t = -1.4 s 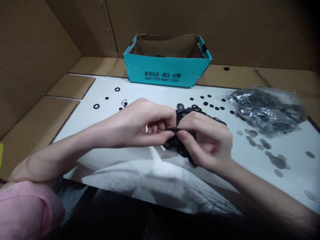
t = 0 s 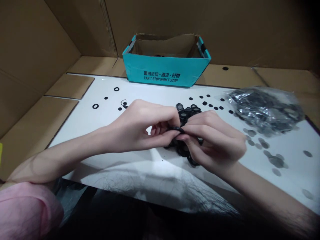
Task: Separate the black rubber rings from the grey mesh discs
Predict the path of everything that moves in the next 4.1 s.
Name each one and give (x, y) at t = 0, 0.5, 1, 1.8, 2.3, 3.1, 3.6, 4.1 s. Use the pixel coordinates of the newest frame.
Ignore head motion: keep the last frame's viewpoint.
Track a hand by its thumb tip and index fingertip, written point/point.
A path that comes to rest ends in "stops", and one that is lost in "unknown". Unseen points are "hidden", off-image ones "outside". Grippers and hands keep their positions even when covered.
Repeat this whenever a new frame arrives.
left hand: (175, 132)/(173, 137) (184, 148)/(180, 135) (181, 144)/(173, 141) (176, 132)/(170, 136) (174, 128)/(173, 128) (173, 126)/(169, 125) (173, 128)/(168, 128) (172, 133)/(177, 134)
right hand: (177, 131)/(179, 140) (180, 132)/(172, 137) (176, 136)/(165, 139) (171, 138)/(170, 129) (168, 136)/(171, 126) (171, 138)/(167, 123) (175, 137)/(171, 124) (179, 134)/(180, 127)

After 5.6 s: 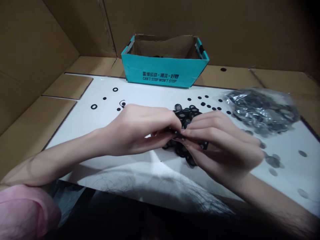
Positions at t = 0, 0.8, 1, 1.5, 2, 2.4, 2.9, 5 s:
left hand: (170, 132)/(177, 138) (180, 150)/(180, 140) (181, 154)/(182, 137) (183, 160)/(169, 139) (185, 143)/(161, 132) (191, 148)/(169, 140) (180, 138)/(167, 129) unknown
right hand: (183, 133)/(180, 142) (188, 136)/(184, 144) (189, 136)/(182, 143) (182, 135)/(178, 134) (176, 136)/(166, 131) (170, 134)/(166, 135) (171, 135)/(171, 127) (259, 145)/(262, 142)

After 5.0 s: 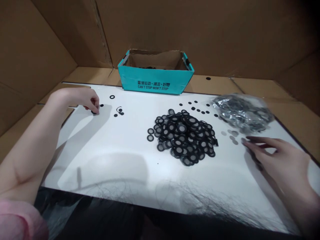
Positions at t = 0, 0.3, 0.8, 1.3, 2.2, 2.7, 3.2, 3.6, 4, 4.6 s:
black rubber ring: hidden (112, 103) (169, 133) (175, 138) (179, 145) (177, 143) (180, 142) (179, 140) (182, 138) (176, 146)
grey mesh disc: hidden (254, 136) (181, 135) (175, 139) (178, 146) (176, 145) (179, 144) (178, 141) (181, 139) (175, 147)
right hand: (245, 144)/(247, 141) (252, 139)/(257, 137) (184, 135)/(190, 143) (177, 139)/(179, 145) (182, 144)/(183, 153) (180, 143)/(181, 153) (183, 143)/(185, 152) (180, 144)/(183, 156) (182, 143)/(183, 151) (180, 148)/(180, 157)

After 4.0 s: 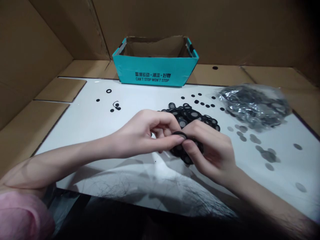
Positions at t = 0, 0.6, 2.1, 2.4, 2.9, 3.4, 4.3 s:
black rubber ring: (179, 135) (173, 145) (181, 139) (183, 141) (178, 142) (177, 138) (175, 132)
grey mesh disc: (179, 136) (173, 146) (181, 139) (183, 141) (178, 142) (177, 138) (175, 132)
left hand: (186, 142)/(179, 141) (173, 151)/(168, 152) (183, 151)/(179, 138) (183, 150)/(180, 144) (180, 148)/(175, 143) (172, 137)/(166, 142) (175, 134)/(173, 134)
right hand: (181, 140)/(182, 149) (178, 146)/(178, 157) (184, 137)/(181, 151) (183, 138)/(182, 155) (181, 137)/(179, 154) (167, 140)/(172, 149) (174, 136)/(178, 130)

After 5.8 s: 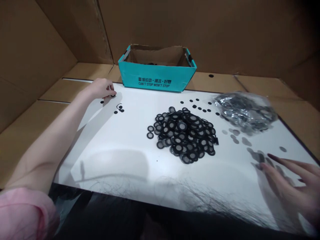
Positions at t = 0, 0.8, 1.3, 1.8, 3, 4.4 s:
black rubber ring: (113, 93) (132, 94) (167, 136) (174, 139) (176, 144) (172, 139)
grey mesh disc: hidden hidden (176, 138) (178, 136) (176, 145) (173, 139)
left hand: (116, 94)/(112, 94) (132, 97)/(132, 94) (169, 139)/(164, 141) (174, 141)/(172, 142) (180, 151)/(168, 153) (175, 146)/(169, 145)

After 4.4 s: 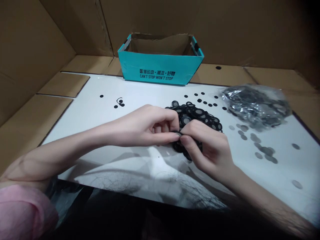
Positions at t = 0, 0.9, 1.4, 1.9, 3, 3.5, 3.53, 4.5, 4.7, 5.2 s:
black rubber ring: (178, 133) (182, 135) (176, 139) (175, 139) (179, 137) (186, 138) (186, 138) (181, 135) (179, 137) hidden
grey mesh disc: (178, 134) (182, 135) (176, 140) (176, 140) (179, 137) (186, 138) (186, 138) (181, 135) (179, 137) hidden
left hand: (180, 141)/(173, 140) (188, 143)/(177, 140) (175, 145)/(170, 146) (171, 143)/(168, 144) (177, 143)/(172, 144) (187, 150)/(185, 136) (187, 150)/(186, 137) (183, 145)/(177, 133) (183, 143)/(178, 135) (177, 135)/(172, 135)
right hand: (181, 136)/(182, 147) (186, 137)/(187, 150) (178, 143)/(181, 152) (180, 140)/(181, 149) (184, 137)/(185, 147) (187, 132)/(185, 147) (187, 132)/(185, 148) (181, 134)/(178, 138) (181, 133)/(178, 138) (171, 136)/(171, 135)

